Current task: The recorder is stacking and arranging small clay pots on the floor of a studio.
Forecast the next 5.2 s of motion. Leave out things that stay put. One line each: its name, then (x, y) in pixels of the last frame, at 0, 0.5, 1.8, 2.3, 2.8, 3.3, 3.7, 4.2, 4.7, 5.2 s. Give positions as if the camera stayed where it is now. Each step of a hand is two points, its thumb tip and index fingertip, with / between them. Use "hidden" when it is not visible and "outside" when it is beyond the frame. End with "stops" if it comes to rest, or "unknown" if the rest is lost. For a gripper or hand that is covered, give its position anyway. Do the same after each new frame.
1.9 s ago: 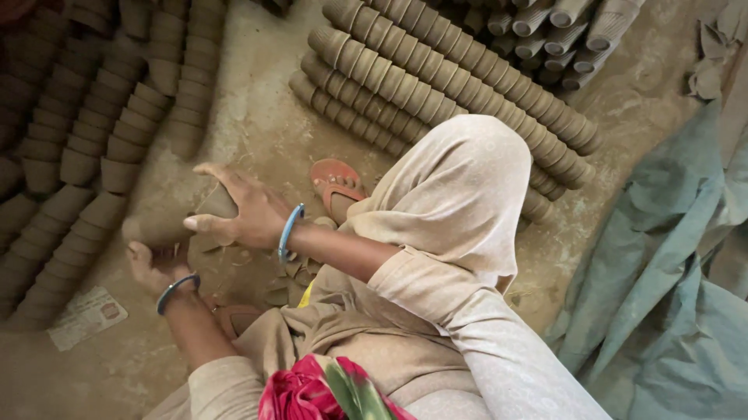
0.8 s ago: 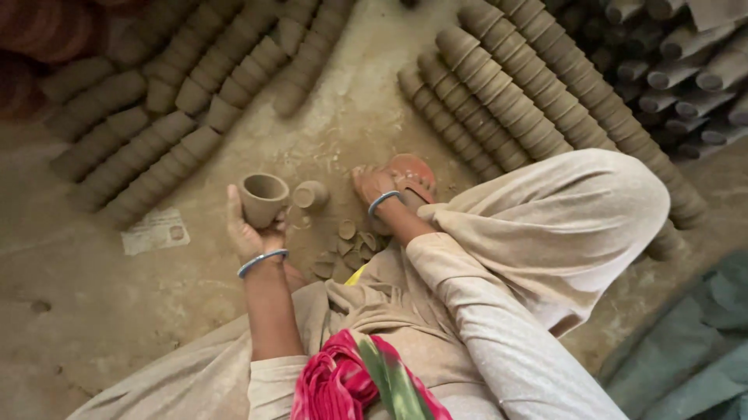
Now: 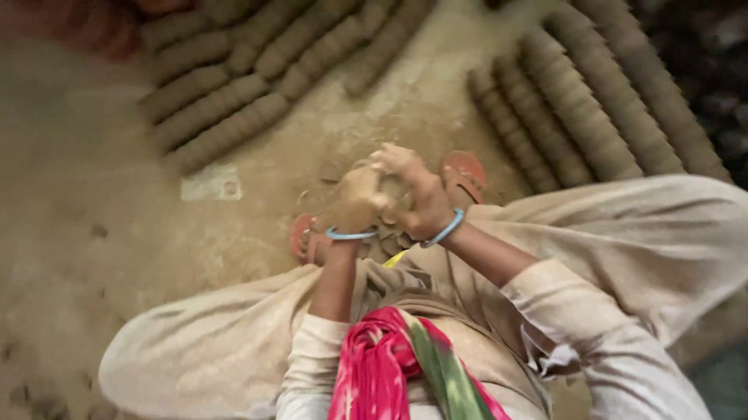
grey clay cup: (389, 192) (382, 188) (370, 158) (363, 172) (365, 181) (508, 164) outside (612, 362) (598, 345) hidden
short stack of grey clay cups: hidden hidden hidden hidden (386, 172) (595, 137) outside outside outside outside
small piece of sandpaper: hidden hidden (425, 170) (404, 186) (387, 202) (548, 330) outside (603, 391) (583, 364) (583, 361)
left hand: (371, 164)/(379, 169) (386, 167)/(391, 170) (385, 159)/(372, 139) (359, 186)/(351, 158) (368, 202)/(363, 167) (456, 210)/(451, 149) (440, 184)/(448, 151) (441, 179)/(453, 154) (435, 177)/(445, 154) (437, 176)/(447, 156)
right hand: (375, 205)/(375, 159) (368, 208)/(362, 161) (408, 125)/(413, 130) (390, 153)/(399, 160) (385, 166)/(389, 159) (619, 158)/(628, 135) outside (652, 406)/(652, 403) (632, 378)/(617, 389) (617, 372)/(618, 416)

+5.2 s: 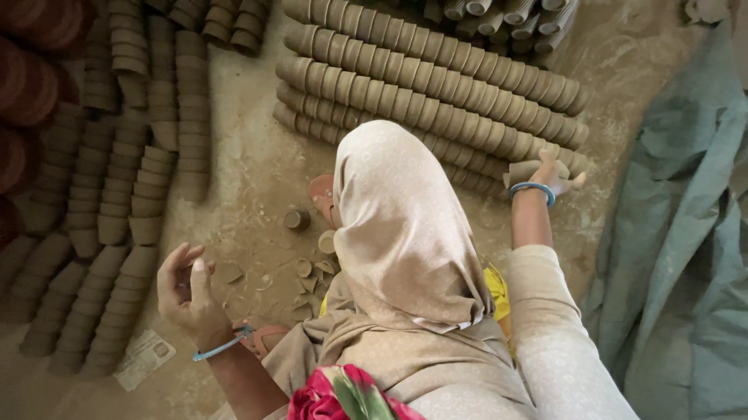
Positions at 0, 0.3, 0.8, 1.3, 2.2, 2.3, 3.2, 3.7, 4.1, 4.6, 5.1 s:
short stack of grey clay cups: (556, 157) (605, 139) stops
small piece of sandpaper: (522, 173) (518, 188) (510, 180) hidden hidden hidden hidden hidden (550, 287) (483, 247) (421, 210)
yellow sack seat: (498, 294) (498, 294) (498, 294) (498, 294) (526, 224) (528, 224) (547, 392) outside (437, 280) stops
left hand: (198, 261)/(185, 246) (204, 258)/(193, 242) (176, 303)/(160, 290) outside (225, 115)/(229, 105) (236, 113)/(239, 101) (214, 280)/(221, 255) (187, 321)/(188, 301) (202, 269)/(184, 268) (236, 280)/(230, 271) (299, 237)/(293, 223)
right hand: (543, 153)/(589, 173) (531, 164)/(577, 163) (509, 158)/(531, 146) (470, 152)/(480, 134) (451, 231)/(459, 221) (450, 240)/(457, 230) (456, 315)/(455, 306) (495, 307)/(482, 299) (536, 289)/(556, 278) (554, 252)/(570, 250) (439, 213)/(441, 206)

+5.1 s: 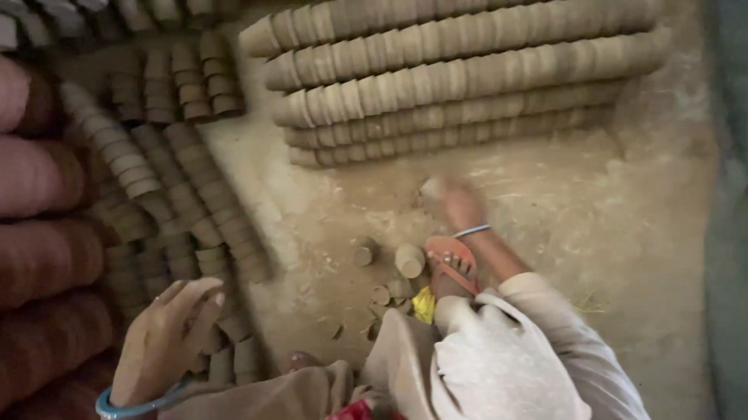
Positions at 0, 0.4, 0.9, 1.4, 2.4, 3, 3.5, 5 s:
small piece of sandpaper: (432, 189) (438, 164) (608, 81) (425, 175) (433, 162) (440, 157) (445, 146) (380, 157)
left hand: (221, 300)/(217, 283) (224, 325)/(220, 302) (246, 325)/(242, 292) (237, 342)/(229, 318) (223, 379)/(214, 338) (227, 378)/(215, 339) (230, 381)/(219, 338) (217, 394)/(206, 369)
right hand: (454, 187)/(457, 178) (444, 177)/(450, 171) (578, 130)/(561, 105) (444, 177)/(441, 169) (444, 168)/(439, 157) (449, 166)/(450, 158) (451, 157)/(459, 155) (392, 164)/(389, 154)

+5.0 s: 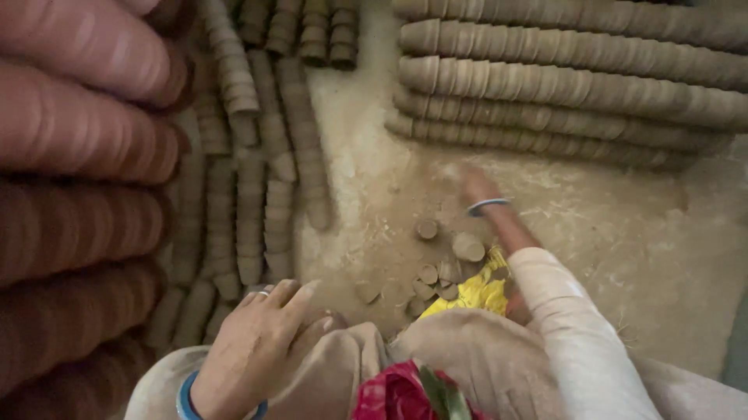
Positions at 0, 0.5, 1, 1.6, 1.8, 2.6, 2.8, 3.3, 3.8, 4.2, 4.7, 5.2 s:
small piece of sandpaper: (452, 173) (482, 170) (476, 171) (477, 172) (486, 191) (456, 245) (484, 209) (488, 217) (515, 185) (446, 187) (435, 208) (429, 228)
ribbed clay cup: (467, 246) (467, 246) (467, 246) (467, 246) (467, 246) (438, 282) (430, 283) (434, 267) (442, 269) (442, 269) hidden hidden
small dark clay cup: (427, 229) (427, 229) (427, 229) (427, 229) (427, 229) (427, 229) (427, 229) (427, 229) (427, 229) (427, 229) (414, 228) (401, 262)
broken clay cup: hidden hidden hidden hidden hidden hidden hidden hidden (411, 274) (423, 278) (372, 285) (323, 292)
left hand: (326, 326)/(316, 301) (323, 328)/(318, 295) (319, 337)/(325, 292) (324, 330)/(327, 300) (321, 332)/(322, 293) (362, 309)/(355, 277) (403, 281)/(392, 265) (431, 288)/(425, 250) (401, 272)/(399, 248) (426, 281)/(423, 257) (454, 264)/(445, 233) (376, 262)/(366, 249)
right hand: (463, 182)/(461, 172) (496, 178)/(491, 161) (492, 182)/(483, 169) (489, 188)/(488, 180) (497, 202)/(487, 179) (468, 258)/(464, 247) (486, 227)/(486, 221) (483, 222)/(490, 221) (511, 198)/(523, 177) (458, 194)/(459, 182) (446, 215)/(436, 203) (442, 238)/(430, 226)

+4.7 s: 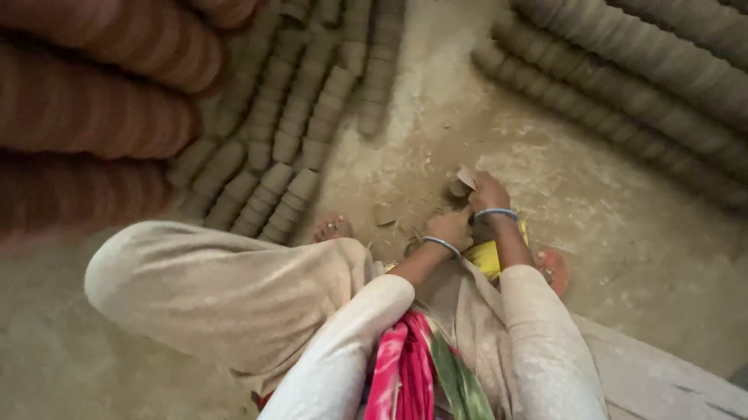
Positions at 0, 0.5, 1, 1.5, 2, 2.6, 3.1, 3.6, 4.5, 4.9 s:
small piece of sandpaper: (466, 178) (453, 197) (514, 168) (504, 161) (497, 156) (439, 181) (476, 136) (460, 161) (463, 218) (466, 283)
ribbed clay cup: hidden hidden hidden (400, 213) (316, 295) (314, 296) hidden hidden (371, 269) (492, 220)
small dark clay cup: (458, 187) (433, 214) hidden hidden hidden hidden (363, 235) (363, 235) hidden hidden
broken clay cup: (412, 226) (360, 218) (308, 210) stops
left hand: (468, 237)/(468, 206) (393, 213)/(386, 198) (429, 212)/(432, 204) (401, 184)/(408, 183) (317, 248)/(337, 261) (318, 255)/(341, 268) (308, 387)/(337, 373) unknown
right hand: (476, 189)/(469, 174) (464, 210)/(455, 194) (492, 188)/(517, 145) (523, 198)/(546, 171) (494, 161)/(505, 158) (450, 191)/(440, 170) (488, 142)/(494, 124) (469, 175)/(469, 152) (443, 201)/(447, 187) (453, 291)/(451, 225)

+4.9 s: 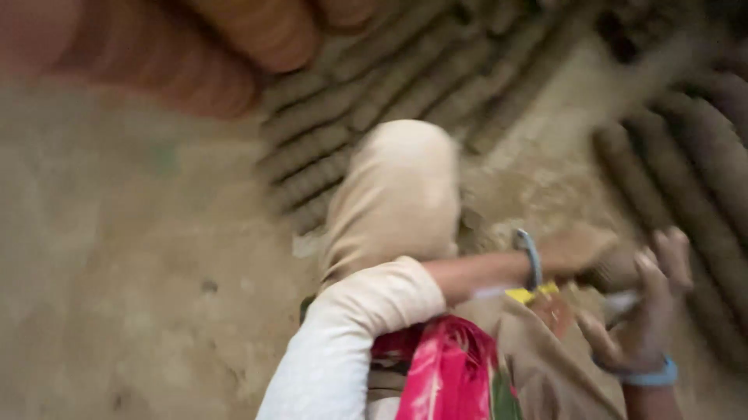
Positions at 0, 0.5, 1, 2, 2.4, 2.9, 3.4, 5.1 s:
small piece of sandpaper: (619, 303) (586, 319) (615, 288) (577, 293) (562, 295) (569, 287) (637, 247) hidden
ribbed clay cup: (617, 268) (596, 299) (601, 271) (544, 260) (553, 268) (550, 270) (576, 268) hidden
left hand: (612, 242)/(605, 261) (628, 269)/(614, 275) (607, 242)/(593, 248) (541, 246)/(552, 232) (550, 255)/(557, 246) (554, 247)/(551, 257) (582, 249)/(580, 247) (292, 219)/(299, 226)
right hand: (589, 305)/(644, 250) (642, 296)/(638, 255) (576, 266)/(629, 238) (582, 252)/(583, 238) (534, 277)/(584, 247) (528, 275)/(578, 243) (629, 242)/(640, 230) unknown

